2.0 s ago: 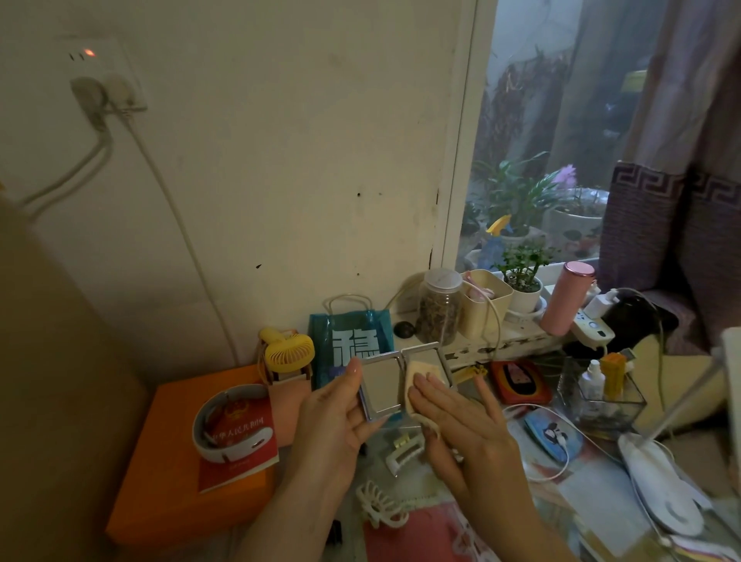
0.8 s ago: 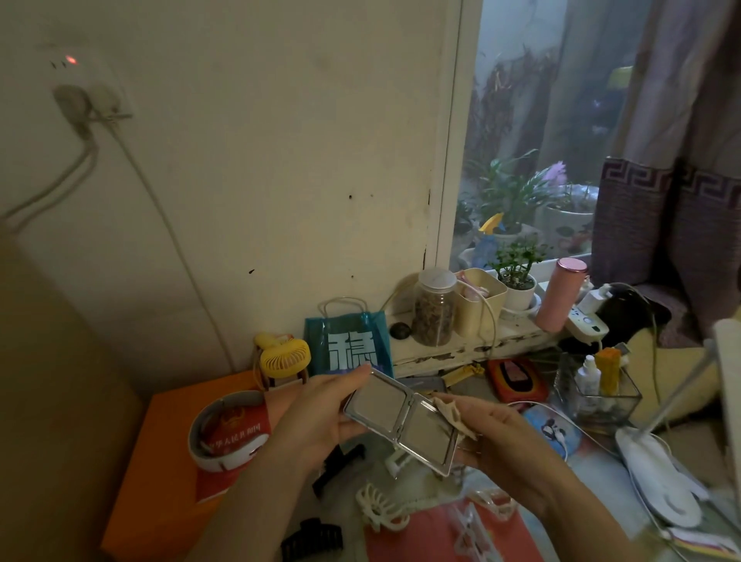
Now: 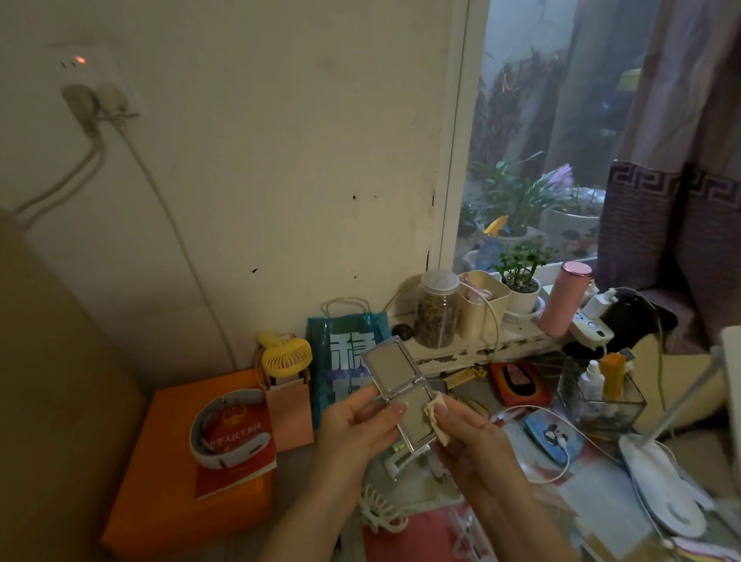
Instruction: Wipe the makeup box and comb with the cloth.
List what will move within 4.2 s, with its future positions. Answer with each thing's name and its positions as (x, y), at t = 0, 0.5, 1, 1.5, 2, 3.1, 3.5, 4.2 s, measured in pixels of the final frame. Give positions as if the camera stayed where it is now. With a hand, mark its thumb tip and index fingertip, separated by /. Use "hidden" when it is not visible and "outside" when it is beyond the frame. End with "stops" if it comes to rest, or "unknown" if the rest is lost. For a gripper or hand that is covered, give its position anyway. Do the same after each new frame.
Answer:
square folding compact mirror (makeup box): (404, 392) (410, 402) (421, 428) (432, 413) (420, 432) (405, 415) (407, 398) (403, 410)
small beige cloth: (438, 418) (435, 425) (445, 402) (458, 399) (459, 408) (447, 406) (447, 408) (449, 420)
left hand: (404, 406)/(405, 383) (402, 417)/(414, 396) (404, 437)/(423, 419) (413, 426)/(417, 388) (392, 436)/(413, 399) (372, 385)/(382, 372) (376, 395)/(365, 360) (360, 389)/(371, 366)
right hand: (426, 413)/(421, 398) (426, 420)/(422, 403) (435, 398)/(434, 381) (450, 388)/(448, 376) (452, 397)/(446, 382) (437, 397)/(435, 390) (439, 395)/(436, 389) (441, 407)/(438, 403)

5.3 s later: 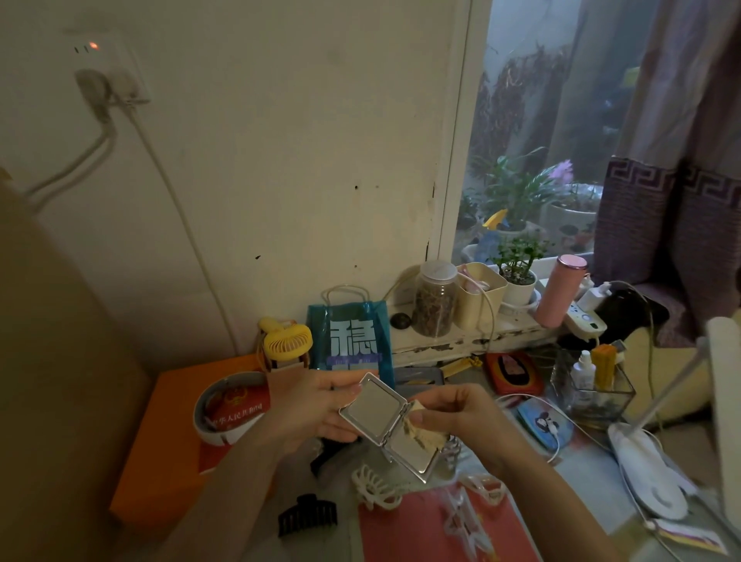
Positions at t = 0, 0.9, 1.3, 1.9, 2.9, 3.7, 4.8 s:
square folding compact mirror (makeup box): (394, 426) (328, 492) (320, 523) (321, 536) (362, 472) (374, 471) (389, 466)
small beige cloth: (421, 426) (410, 512) (409, 535) (393, 553) (395, 561) stops
left hand: (362, 388)/(377, 371) (292, 480)/(301, 464) (282, 521)/(292, 507) (285, 534)/(292, 518) (326, 463)/(331, 446) (335, 467)/(343, 445) (401, 490)/(393, 425)
right hand: (410, 418)/(405, 408) (407, 508)/(404, 510) (401, 528)/(403, 524) (384, 551)/(384, 549) (401, 475)/(389, 459) (413, 475)/(407, 454) (406, 478)/(392, 463)

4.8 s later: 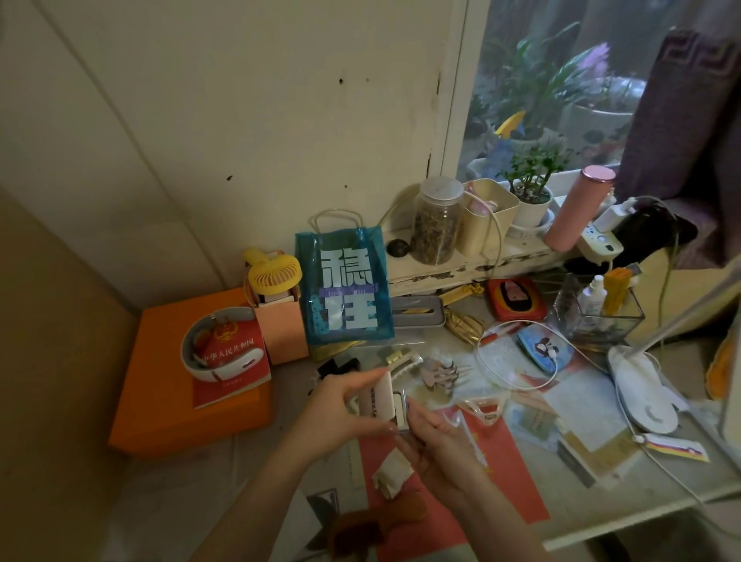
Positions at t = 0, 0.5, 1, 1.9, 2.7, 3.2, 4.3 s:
square folding compact mirror (makeup box): (386, 403) (395, 398) (396, 402) (482, 431) (582, 404) (583, 416) (583, 428)
left hand: (398, 429)/(389, 362) (408, 425)/(408, 363) (413, 431)/(415, 372) (469, 441)/(463, 401) (566, 403)/(559, 400) (565, 415)/(555, 403) (534, 431)/(524, 420)
right hand: (404, 413)/(389, 399) (412, 407)/(397, 392) (412, 407)/(395, 391) (497, 433)/(485, 420) (589, 418)/(585, 408) (585, 442)/(584, 416) (588, 433)/(581, 419)

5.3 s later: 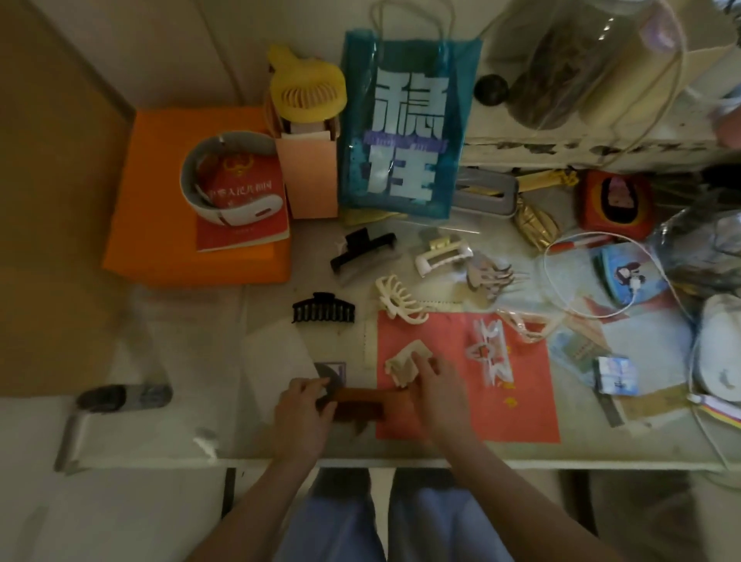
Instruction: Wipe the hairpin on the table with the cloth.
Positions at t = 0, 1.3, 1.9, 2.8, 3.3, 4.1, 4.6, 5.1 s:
small beige cloth: (406, 363) (389, 373) (348, 381) (325, 382) (361, 276) outside hidden hidden
brown wooden comb: (373, 404) (373, 404) (373, 404) (393, 390) (448, 321) outside hidden hidden
left hand: (334, 397)/(325, 375) (391, 357)/(393, 368) (338, 374)/(340, 368) (314, 378)/(315, 374) (349, 285)/(345, 264) unknown
right hand: (414, 376)/(415, 349) (391, 382)/(389, 361) (395, 387)/(397, 364) (419, 406)/(426, 408) (452, 348)/(460, 353) (628, 104)/(582, 65) unknown

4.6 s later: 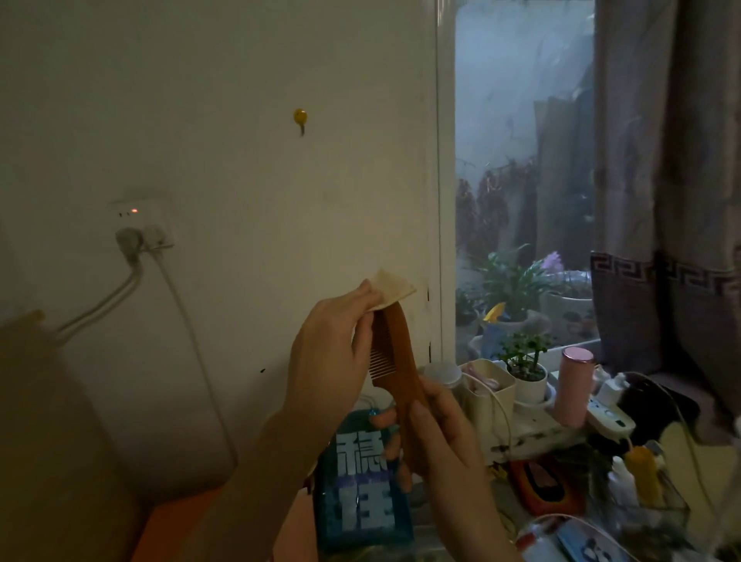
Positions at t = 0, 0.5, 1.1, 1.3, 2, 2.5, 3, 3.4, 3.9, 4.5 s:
small beige cloth: (389, 290) (408, 270) (405, 304) (402, 310) (389, 333) (331, 288) (372, 319) (376, 332) (384, 351) (334, 353)
brown wooden comb: (403, 377) (416, 335) (404, 344) (402, 351) (397, 367) (386, 378) (391, 382) (392, 384) (400, 394) (407, 390)
left hand: (368, 311)/(378, 287) (384, 297)/(386, 262) (386, 328)/(381, 308) (388, 339)/(380, 317) (354, 341)/(368, 323) (298, 283)/(302, 255) (350, 356)/(363, 325) (353, 368)/(366, 338) (366, 382)/(375, 357) (315, 365)/(315, 341)
right hand: (411, 405)/(391, 379) (424, 358)/(405, 336) (417, 365)/(392, 349) (414, 370)/(390, 357) (412, 386)/(388, 375) (403, 399)/(379, 391) (405, 401)/(381, 387) (406, 403)/(380, 390) (413, 407)/(386, 393) (431, 415)/(400, 393)

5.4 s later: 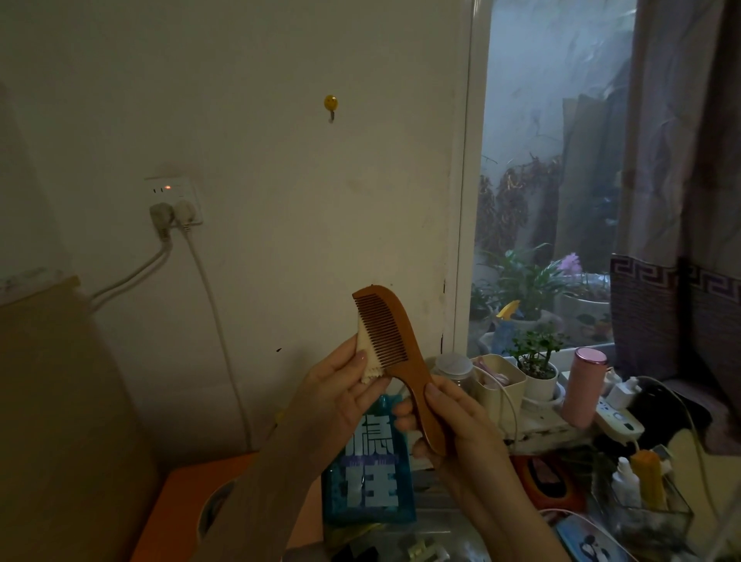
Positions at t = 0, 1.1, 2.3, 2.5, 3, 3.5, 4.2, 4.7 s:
small beige cloth: (370, 353) (394, 384) (408, 438) (421, 437) (448, 396) (423, 398) (406, 403) (443, 429)
brown wooden comb: (405, 363) (414, 352) (390, 372) (388, 370) (374, 379) (377, 383) (374, 378) (367, 385)
left hand: (370, 356)/(385, 331) (392, 414)/(401, 378) (375, 332)/(374, 325) (362, 335)/(361, 328) (347, 342)/(346, 337) (353, 341)/(349, 336) (350, 340)/(347, 336) (336, 346)/(334, 343)
right hand: (424, 388)/(397, 380) (421, 374)/(402, 363) (422, 400)/(402, 382) (433, 399)/(417, 377) (462, 388)/(450, 361) (442, 375)/(412, 383) (409, 409)/(403, 386) (443, 436)/(438, 409)

